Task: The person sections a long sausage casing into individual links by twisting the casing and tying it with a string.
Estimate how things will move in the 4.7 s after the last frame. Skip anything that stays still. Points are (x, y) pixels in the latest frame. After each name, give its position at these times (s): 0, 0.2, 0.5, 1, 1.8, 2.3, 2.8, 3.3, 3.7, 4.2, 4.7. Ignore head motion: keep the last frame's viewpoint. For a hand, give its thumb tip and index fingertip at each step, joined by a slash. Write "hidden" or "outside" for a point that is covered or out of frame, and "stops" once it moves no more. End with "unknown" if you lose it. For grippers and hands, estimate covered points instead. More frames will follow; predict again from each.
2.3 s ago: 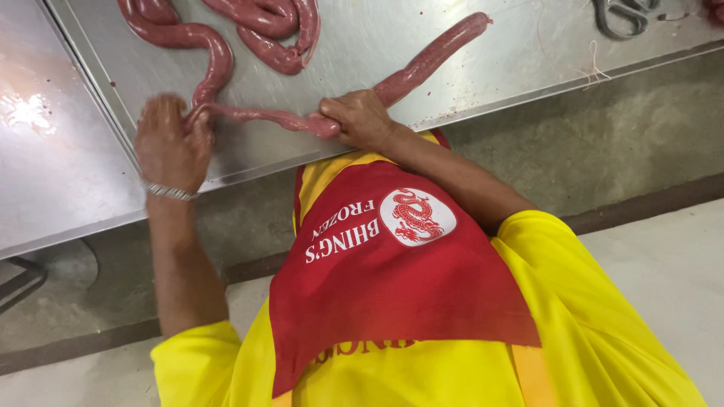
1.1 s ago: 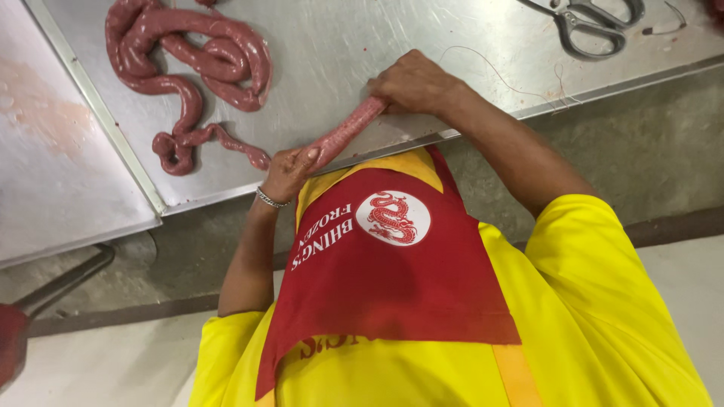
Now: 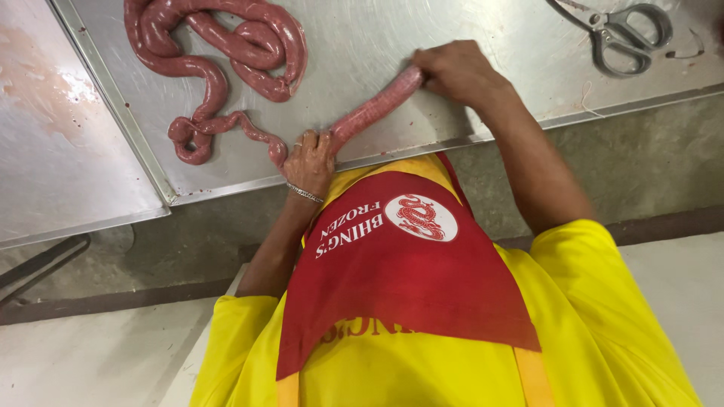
long pink sausage casing: (281, 156) (276, 151) (279, 175) (279, 164) (263, 163) (263, 157) (275, 158) (270, 151) (271, 161) (259, 154) (268, 144)
thin white string: (554, 111) (476, 72) (529, 90) (496, 120) (451, 161) (487, 158) (496, 154) (507, 149) (518, 144) hidden hidden
left hand: (327, 149)/(326, 132) (326, 154)/(312, 126) (385, 126)/(366, 89) (397, 100)/(404, 95) (387, 82)/(389, 101) (382, 119)/(399, 92) (378, 90)/(382, 109) (362, 89)/(361, 113) (367, 89)/(370, 108) (341, 81)/(369, 92) (352, 108)/(358, 111)
right hand: (411, 77)/(416, 70) (492, 76)/(495, 77) (633, 100)/(614, 109) (537, 62)/(547, 11) (495, 199)/(493, 200) (528, 175)/(522, 181) (433, 50)/(416, 4) (384, 140)/(363, 96) (577, 153)/(565, 147) (557, 173)/(552, 181) (359, 116)/(335, 103)

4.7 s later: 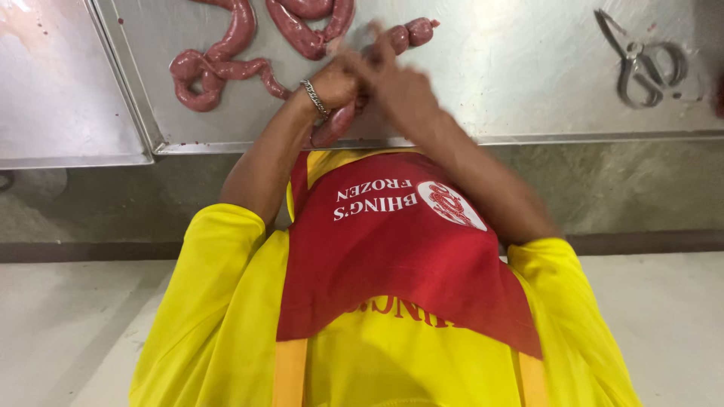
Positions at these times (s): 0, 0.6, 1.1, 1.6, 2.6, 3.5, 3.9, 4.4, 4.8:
long pink sausage casing: (278, 92) (304, 118) (306, 120) (274, 123) (283, 100) (294, 109) (292, 113) (290, 101) (293, 109)
thin white string: hidden (487, 156) (548, 189) hidden hidden (595, 148) (480, 169) (487, 171) (492, 172)
left hand: (378, 81)/(383, 85) (445, 112)/(432, 128) (444, 86)/(433, 109) (406, 77)/(406, 92) (368, 62)/(374, 76) (420, 55)/(419, 81) (400, 49)/(416, 76) (383, 64)/(380, 79) (391, 59)/(388, 84)
right hand: (380, 92)/(361, 70) (521, 169)/(516, 158) (568, 215)/(566, 210) (500, 202)/(493, 202) unknown

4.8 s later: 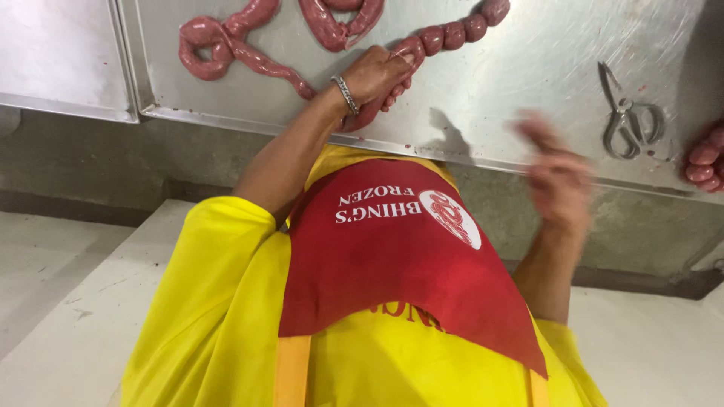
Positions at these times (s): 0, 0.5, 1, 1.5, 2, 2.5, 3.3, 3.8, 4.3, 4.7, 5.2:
long pink sausage casing: (302, 88) (293, 95) (296, 78) (296, 88) (290, 84) (303, 73) (316, 86) (310, 72) (307, 86) (315, 83) (314, 92)
thin white string: (478, 191) (483, 194) (482, 196) (481, 198) (481, 200) hidden hidden (491, 205) (510, 208) (528, 211) (556, 215)
left hand: (411, 60)/(402, 85) (405, 51)/(407, 76) (391, 53)/(390, 72) (394, 60)/(391, 81) (374, 44)/(374, 56) (386, 51)/(384, 67) (429, 62)/(430, 77) (432, 60)/(433, 72) (429, 67)/(419, 86) (438, 41)/(438, 76) (441, 63)/(435, 83)
right hand: (519, 168)/(518, 168) (498, 210)/(494, 211) unknown

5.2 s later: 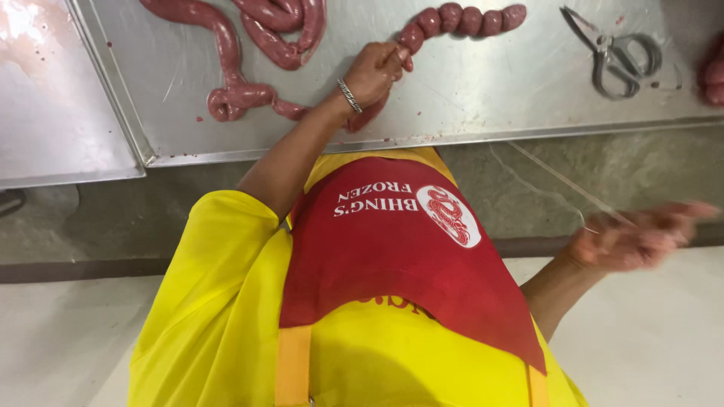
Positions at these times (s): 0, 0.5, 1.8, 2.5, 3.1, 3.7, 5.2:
long pink sausage casing: (293, 112) (291, 107) (304, 99) (297, 97) (298, 103) (330, 107) (309, 96)
thin white string: (560, 179) (485, 173) hidden (527, 185) (485, 144) outside hidden
left hand: (406, 54)/(407, 75) (397, 50)/(395, 73) (419, 41)/(433, 73) (413, 35)/(410, 56) (382, 112)/(371, 56) (405, 94)/(390, 81) (273, 48)/(269, 55)
right hand: (557, 193)/(544, 192) (539, 201)/(533, 209) (452, 148)/(430, 120) (519, 242)/(509, 242) (563, 164)/(585, 170) (484, 6)/outside (313, 118)/(307, 70)

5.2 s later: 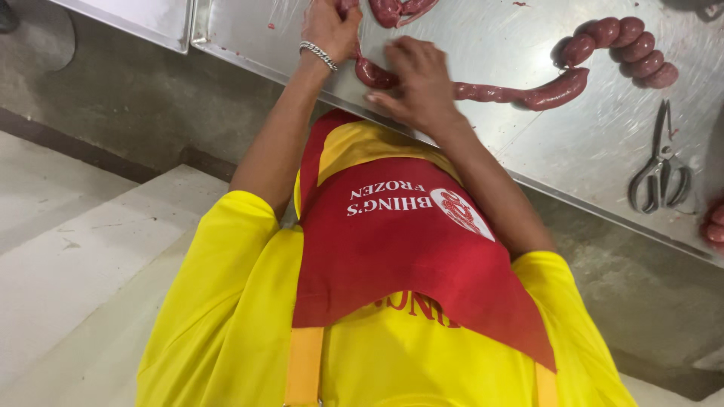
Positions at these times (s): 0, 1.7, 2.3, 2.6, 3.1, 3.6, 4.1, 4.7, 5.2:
long pink sausage casing: (373, 75) (407, 86) (461, 113) (458, 104) (422, 83) (436, 78) (441, 77) (428, 76) (395, 85)
left hand: (355, 10)/(346, 15) (387, 50)/(383, 74) (411, 16)/(417, 33) (408, 12)/(412, 31) outside/(404, 12) outside/(394, 0) outside outside/(366, 1) (348, 38)/(361, 48)

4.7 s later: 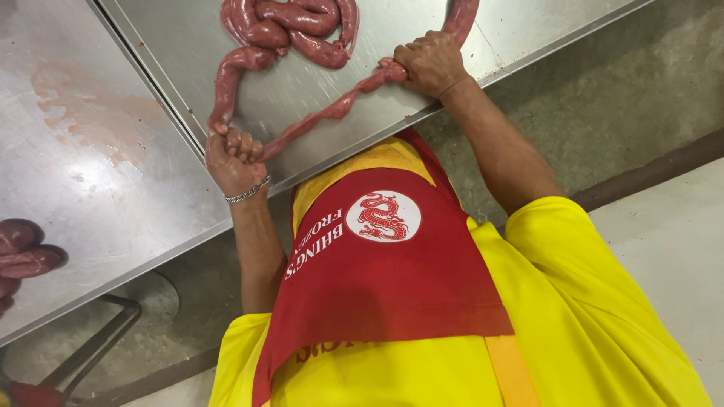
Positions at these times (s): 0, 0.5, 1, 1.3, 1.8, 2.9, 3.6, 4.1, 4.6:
long pink sausage casing: (311, 120) (306, 142) (293, 155) (288, 153) (236, 141) (315, 140) (263, 155) (248, 127) (240, 93)
left hand: (218, 131)/(224, 133) (251, 152)/(263, 148) (250, 147)/(259, 140) (250, 147)/(241, 143) (255, 154)/(244, 136) (182, 147)/(212, 149) (162, 137)/(194, 142) (126, 98)/(160, 101) (100, 33)/(127, 41)
right hand: (385, 66)/(407, 64) (355, 99)/(337, 53) (235, 85)/(219, 67) (255, 144)/(230, 102) (235, 158)/(244, 134) (276, 187)/(259, 159) (281, 151)/(293, 142) (300, 120)/(311, 115) (305, 87)/(324, 84)

